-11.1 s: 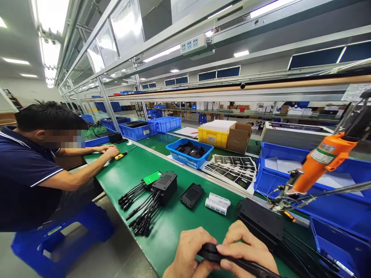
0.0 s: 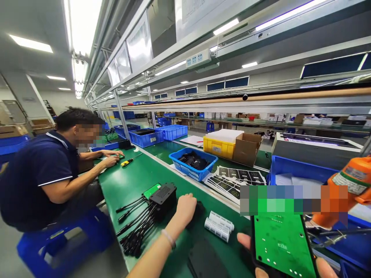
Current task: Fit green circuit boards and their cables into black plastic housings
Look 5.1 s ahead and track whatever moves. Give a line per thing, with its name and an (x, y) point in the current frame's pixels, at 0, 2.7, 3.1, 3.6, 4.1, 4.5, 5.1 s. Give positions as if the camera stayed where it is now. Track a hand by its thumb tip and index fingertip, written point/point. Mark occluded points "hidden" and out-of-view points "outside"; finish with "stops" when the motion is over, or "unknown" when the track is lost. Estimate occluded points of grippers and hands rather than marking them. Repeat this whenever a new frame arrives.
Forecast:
black housing with green circuit board and cables: hidden (197, 277) outside outside (209, 244) (220, 268) outside
black plastic housing cover: (196, 212) (212, 277) outside (217, 272) hidden hidden hidden
left hand: (198, 201)/(195, 203) outside/(197, 226) outside/(196, 233) outside/(203, 236) (194, 250)/(196, 228) (199, 262)/(208, 256) outside/(223, 276)

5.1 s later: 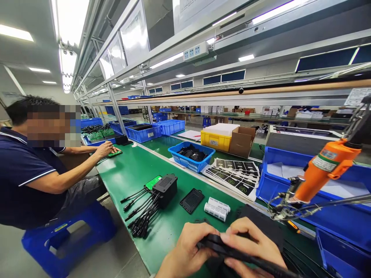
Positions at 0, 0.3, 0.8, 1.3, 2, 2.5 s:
left hand: (222, 250)/(222, 241) (219, 251)/(218, 241) (205, 249)/(210, 232) (205, 253)/(209, 236) (222, 262)/(219, 244) (218, 262)/(215, 238)
right hand: (229, 255)/(221, 236) (230, 254)/(222, 230) (220, 248)/(214, 234) (218, 258)/(214, 240) (228, 256)/(230, 258) (225, 254)/(223, 245)

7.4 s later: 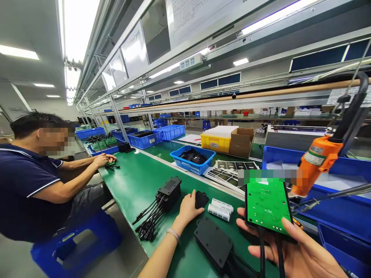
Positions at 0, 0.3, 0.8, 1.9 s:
black housing with green circuit board and cables: (268, 205) (259, 204) (240, 211) (223, 242)
black plastic housing cover: (201, 200) (197, 195) (202, 213) (225, 234)
left hand: (203, 211)/(195, 191) (201, 197)/(192, 186) (197, 210)/(209, 203) (211, 250)/(215, 213)
right hand: (280, 212)/(257, 205) (270, 208)/(248, 205) (244, 214)/(230, 212) unknown

